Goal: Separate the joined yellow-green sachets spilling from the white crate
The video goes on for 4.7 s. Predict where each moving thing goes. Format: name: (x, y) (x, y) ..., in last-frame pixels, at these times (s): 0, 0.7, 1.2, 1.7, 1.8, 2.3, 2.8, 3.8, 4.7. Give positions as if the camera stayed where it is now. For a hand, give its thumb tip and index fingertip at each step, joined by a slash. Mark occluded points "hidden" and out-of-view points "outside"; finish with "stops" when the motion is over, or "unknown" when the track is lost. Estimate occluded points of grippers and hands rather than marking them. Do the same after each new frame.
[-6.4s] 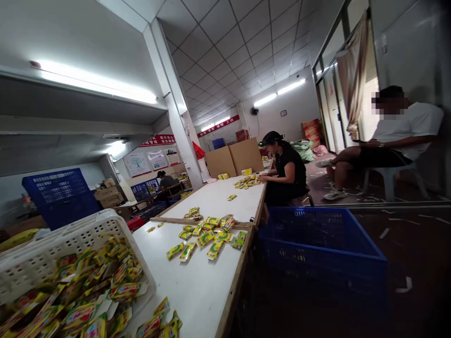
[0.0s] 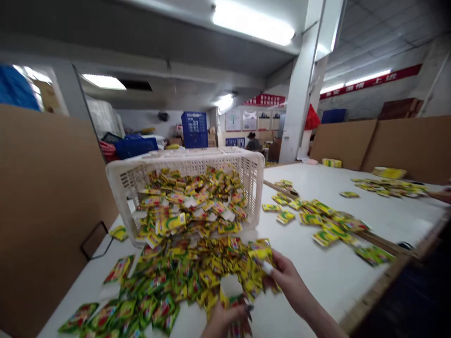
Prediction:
small yellow-green carton: hidden (244, 323) (256, 322) hidden hidden hidden hidden hidden hidden
yellow and green sachet bunch: (260, 253) (251, 296) hidden hidden hidden hidden hidden hidden hidden
yellow and green sachet bunch: hidden hidden hidden hidden hidden (214, 270) (249, 298) (277, 289) (255, 261)
small yellow-green carton: hidden hidden hidden hidden hidden hidden hidden (222, 267) (226, 293)
right hand: (260, 265)/(259, 261) (263, 307)/(250, 306) (277, 308)/(275, 314) (278, 280)/(272, 269) (284, 276)/(276, 270) (220, 274)/(216, 276) (251, 291)/(250, 292) (263, 281)/(261, 283) (251, 263)/(249, 263)

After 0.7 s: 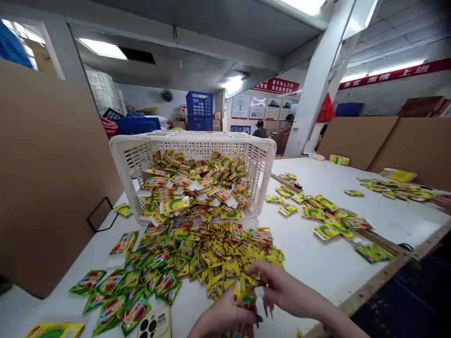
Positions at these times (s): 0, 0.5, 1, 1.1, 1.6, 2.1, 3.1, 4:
small yellow-green carton: (243, 302) (254, 302) hidden hidden hidden hidden hidden hidden
yellow and green sachet bunch: hidden hidden hidden hidden (216, 253) (249, 280) (277, 275) (260, 249)
small yellow-green carton: hidden hidden hidden hidden hidden hidden (224, 250) (227, 275)
left hand: (260, 322)/(254, 306) (258, 322)/(250, 270) (198, 265)/(192, 262) (190, 262)/(188, 258) (211, 254)/(213, 244) (244, 271)/(243, 266) (226, 249)/(229, 254) (240, 275)/(231, 260)
right hand: (263, 290)/(251, 289) (277, 292)/(273, 297) (275, 266)/(270, 255) (281, 263)/(274, 256) (222, 257)/(218, 258) (252, 275)/(249, 275) (264, 267)/(261, 268) (256, 250)/(254, 250)

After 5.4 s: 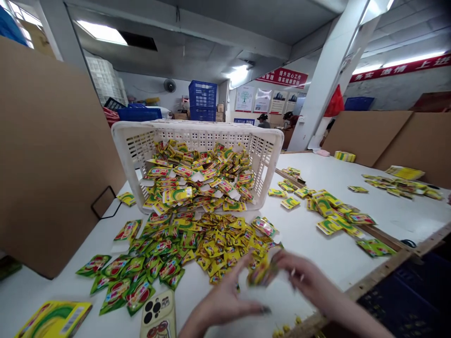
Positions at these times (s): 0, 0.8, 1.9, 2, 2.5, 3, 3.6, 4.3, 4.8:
yellow and green sachet bunch: hidden (221, 237) (305, 234) (284, 226) (262, 257) hidden hidden hidden hidden
small yellow-green carton: hidden hidden (265, 229) (260, 249) (252, 278) (262, 276) hidden hidden hidden
yellow and green sachet bunch: hidden hidden hidden hidden hidden hidden hidden (217, 238) (256, 284)
right hand: (292, 265)/(282, 268) (231, 235)/(230, 236) (305, 234)/(302, 235) (288, 227)/(288, 225) (279, 270)/(259, 257) unknown

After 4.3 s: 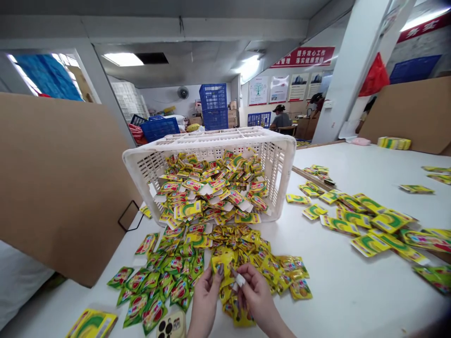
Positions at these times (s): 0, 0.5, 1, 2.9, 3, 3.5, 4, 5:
yellow and green sachet bunch: (223, 264) (272, 318) (277, 289) hidden hidden hidden hidden hidden
small yellow-green carton: hidden (203, 238) (211, 253) (261, 328) (296, 278) hidden hidden hidden
yellow and green sachet bunch: hidden hidden hidden hidden hidden hidden (241, 280) (265, 266)
left hand: (219, 270)/(223, 262) (205, 252)/(208, 235) (214, 259)/(217, 246) (271, 320)/(282, 311) outside/(264, 282) (188, 262)/(192, 258) (229, 271)/(233, 262) (260, 267)/(257, 255)
right hand: (236, 274)/(239, 273) (275, 323)/(262, 312) (279, 292)/(272, 282) outside (331, 289)/(318, 279) (303, 283)/(300, 285) (249, 272)/(251, 278) (267, 270)/(266, 258)

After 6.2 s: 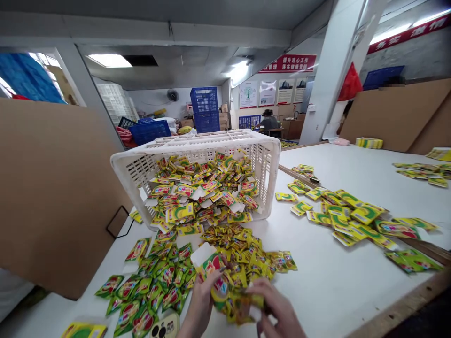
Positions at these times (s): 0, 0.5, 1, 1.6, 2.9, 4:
small yellow-green carton: (213, 272) (235, 334) outside hidden hidden hidden
yellow and green sachet bunch: hidden hidden hidden hidden (254, 284) (236, 275)
left hand: (223, 268)/(223, 263) outside/(252, 321) outside/(249, 294) (175, 273)/(181, 265) (189, 212)/(192, 204) unknown
right hand: (250, 303)/(242, 291) (259, 318)/(237, 321) (277, 316)/(269, 326) (224, 284)/(212, 271) (252, 278)/(247, 273) (246, 284)/(231, 278)

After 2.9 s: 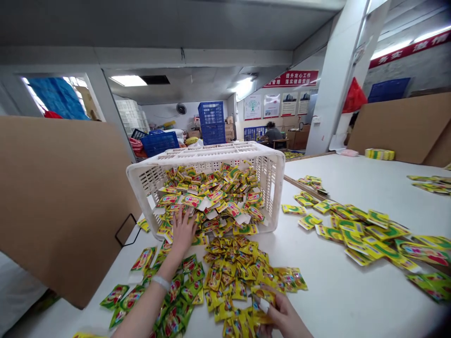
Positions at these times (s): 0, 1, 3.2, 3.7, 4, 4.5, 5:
yellow and green sachet bunch: (262, 302) (244, 289) hidden hidden hidden hidden hidden
yellow and green sachet bunch: hidden hidden hidden (207, 317) (223, 311) (269, 289) (294, 295)
small yellow-green carton: hidden hidden hidden hidden hidden (227, 216) (241, 219)
right hand: (260, 294)/(255, 290) (254, 299)/(239, 292) (271, 314)/(265, 310) (249, 305)/(249, 310) (229, 307)/(235, 314) (265, 287)/(262, 287) (294, 295)/(290, 292)

